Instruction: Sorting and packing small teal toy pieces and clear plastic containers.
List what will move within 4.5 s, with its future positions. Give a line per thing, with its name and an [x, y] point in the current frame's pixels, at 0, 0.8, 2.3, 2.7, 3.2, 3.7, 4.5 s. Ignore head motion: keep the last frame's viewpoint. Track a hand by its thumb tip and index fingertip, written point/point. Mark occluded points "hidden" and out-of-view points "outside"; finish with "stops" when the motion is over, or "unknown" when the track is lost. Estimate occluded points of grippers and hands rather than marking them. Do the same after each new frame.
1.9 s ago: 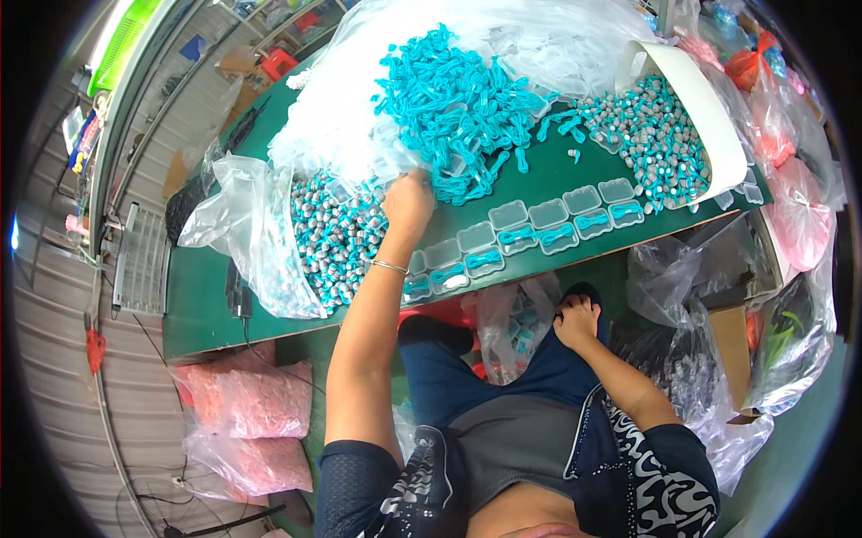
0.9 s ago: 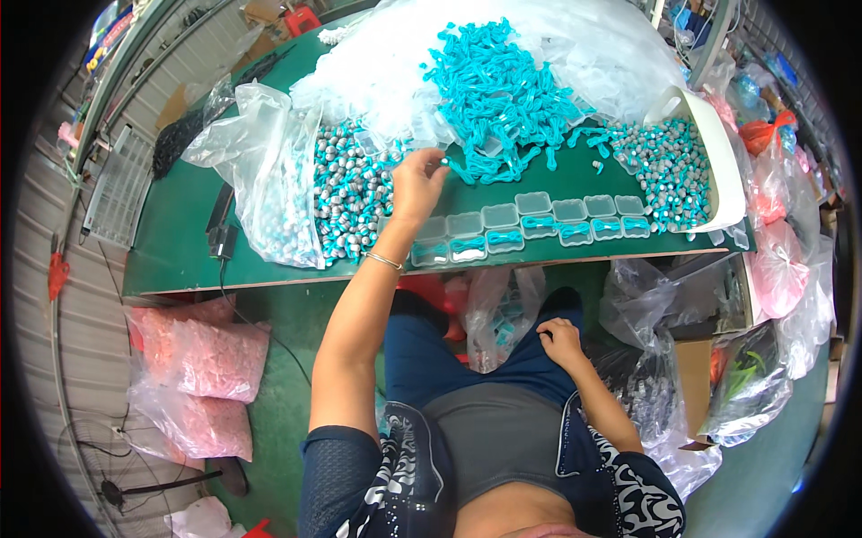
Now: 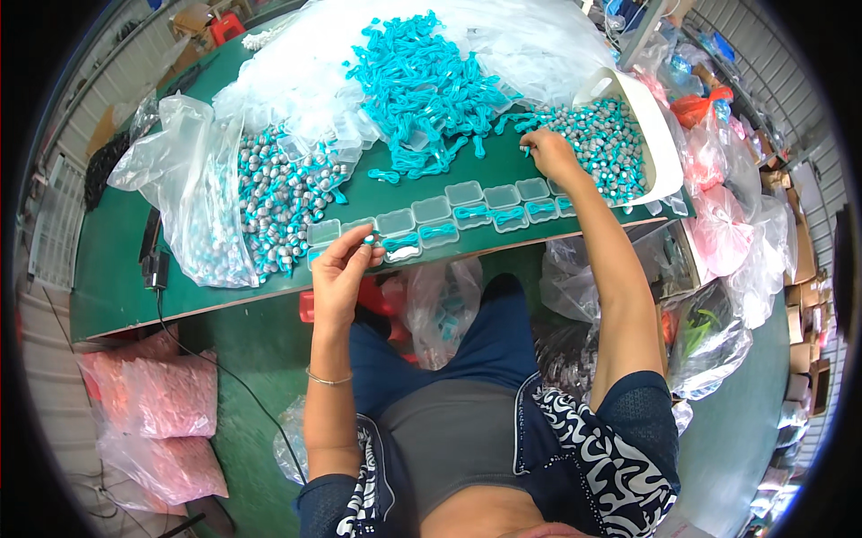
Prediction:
silver and teal earplug: [370, 239] [332, 248] hidden [312, 263] [312, 263] hidden hidden
small silver and teal earplug: [525, 148] [528, 150] hidden [333, 258] [333, 258] hidden hidden
silver and teal earplug: hidden hidden hidden hidden hidden [304, 206] [327, 237]
left hand: [368, 246]/[368, 226] [339, 253]/[334, 242] [319, 255]/[317, 249] [326, 183]/[324, 173] [321, 174]/[316, 174] [303, 212]/[301, 197] [323, 240]/[326, 228]
right hand: [531, 149]/[524, 142] [535, 155]/[535, 146] [346, 251]/[345, 247] [371, 242]/[369, 238] [493, 187]/[491, 183] [326, 185]/[321, 171] [346, 166]/[355, 168]

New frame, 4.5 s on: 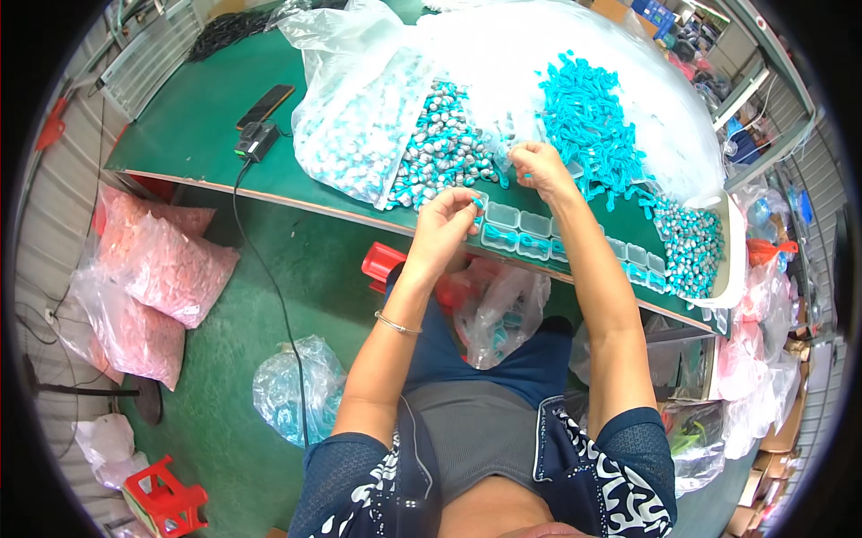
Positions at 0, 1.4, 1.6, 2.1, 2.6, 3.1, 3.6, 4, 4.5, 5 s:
silver and teal earplug: [478, 204] [490, 206] [499, 206] [516, 216] [518, 223] [512, 226] [494, 218] [497, 233] hidden hidden
left hand: [474, 205]/[480, 196] [481, 209]/[482, 197] [488, 207]/[491, 201] [503, 219]/[505, 213] [509, 229]/[511, 217] [503, 230]/[505, 221] [485, 223]/[487, 214] [489, 239]/[492, 229] stops
right hand: [505, 156]/[510, 162] [598, 180]/[596, 171] [660, 222]/[658, 216] [656, 220]/[655, 215] [644, 233]/[645, 228] [643, 228]/[641, 221] [650, 224]/[650, 215] [525, 248]/[526, 236] [513, 248]/[511, 236] [509, 252]/[507, 245]

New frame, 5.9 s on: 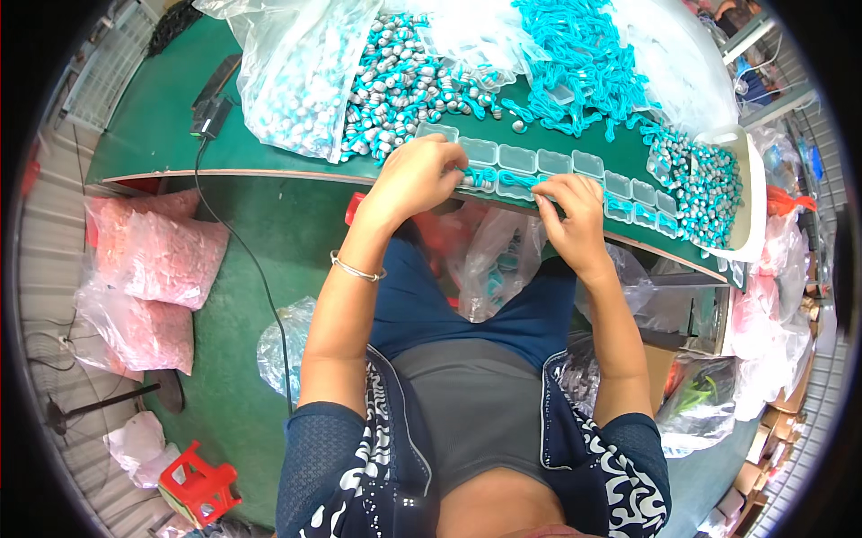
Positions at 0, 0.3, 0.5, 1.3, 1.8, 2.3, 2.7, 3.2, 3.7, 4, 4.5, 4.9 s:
silver and teal earplug: [519, 126] [519, 126] [519, 126] [512, 134] [516, 131] [516, 183] [511, 184] [505, 185] [505, 185] [505, 185] [505, 185] hidden
small silver and teal earplug: hidden hidden hidden hidden hidden hidden hidden hidden hidden hidden [653, 165] [631, 161]
silver and teal earplug: hidden hidden hidden hidden hidden hidden hidden hidden hidden [498, 116] [500, 118] [534, 166]
left hand: [454, 174]/[460, 167] [455, 177]/[458, 168] [467, 159]/[470, 150] [504, 129]/[506, 124] [501, 133]/[502, 127] [503, 187]/[505, 184] [506, 179]/[503, 174] [499, 113]/[493, 108] [486, 117]/[492, 110] [488, 118]/[491, 110] [490, 118]/[493, 118] [529, 168]/[531, 157]
right hand: [540, 198]/[540, 193] [544, 206]/[545, 200] [560, 208]/[559, 202] [655, 163]/[655, 160] [663, 167]/[665, 159] [534, 196]/[534, 190] [530, 195]/[530, 186] [605, 192]/[605, 187] [667, 172]/[664, 168] [659, 176]/[656, 170] [647, 168]/[651, 161] [635, 164]/[635, 158]

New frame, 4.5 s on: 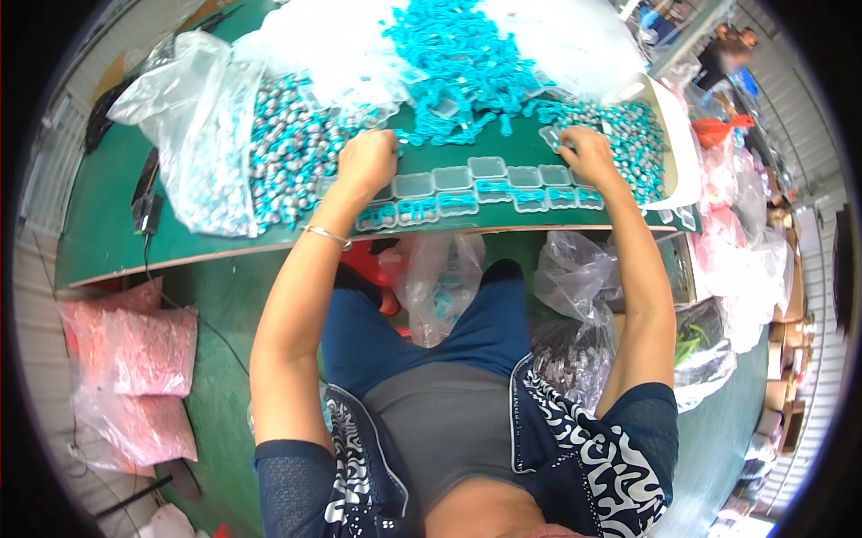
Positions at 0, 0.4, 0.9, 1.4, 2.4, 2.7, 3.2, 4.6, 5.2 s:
small clear plastic box: [551, 137] [553, 137] [556, 138] [556, 138] [556, 138] [556, 138] [553, 128] [579, 126] [579, 126]
small silver and teal earplug: [564, 144] [534, 149] [475, 201] [465, 206] stops
silver and teal earplug: [397, 149] [432, 187] [453, 203] hidden hidden hidden [446, 205] stops
left hand: [387, 152]/[391, 151] [428, 190]/[427, 179] [446, 205]/[446, 203] [446, 204]/[445, 203] [444, 204]/[440, 196] [441, 203]/[437, 196] [405, 180]/[403, 174] [376, 152]/[380, 143] [461, 179]/[465, 164]
right hand: [559, 148]/[561, 140] [538, 150]/[537, 144] [474, 209]/[469, 197] [469, 209]/[470, 203] [474, 206]/[477, 200] [472, 203]/[474, 201] [559, 133]/[559, 133] [552, 154]/[546, 146] [539, 165]/[542, 156]

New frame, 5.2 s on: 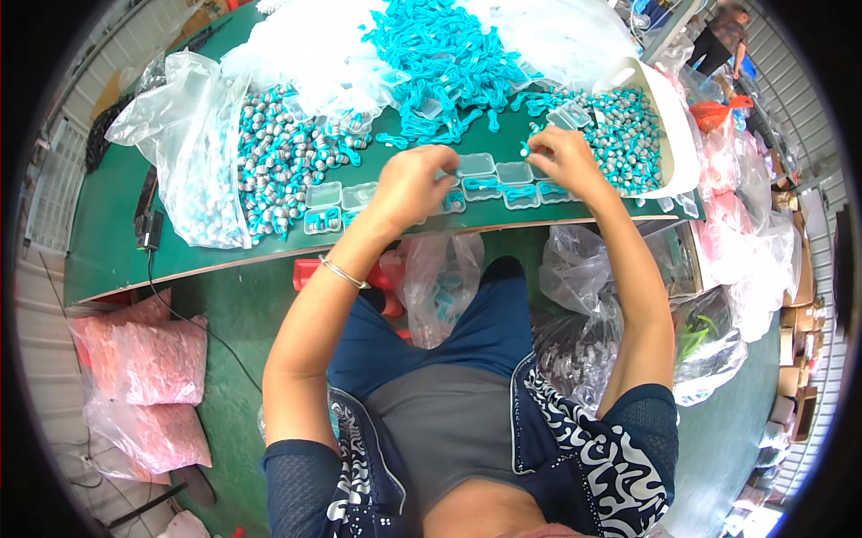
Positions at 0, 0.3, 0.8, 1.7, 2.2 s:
small silver and teal earplug: [525, 151] [491, 182] stops
left hand: [448, 179]/[451, 164] [474, 188]/[480, 179] [470, 188]/[475, 181] [356, 147]/[358, 139] [367, 141]/[361, 139]
right hand: [530, 159]/[533, 150] [499, 191]/[501, 181] [495, 189]/[495, 185] [544, 137]/[542, 127] [540, 150]/[533, 136]

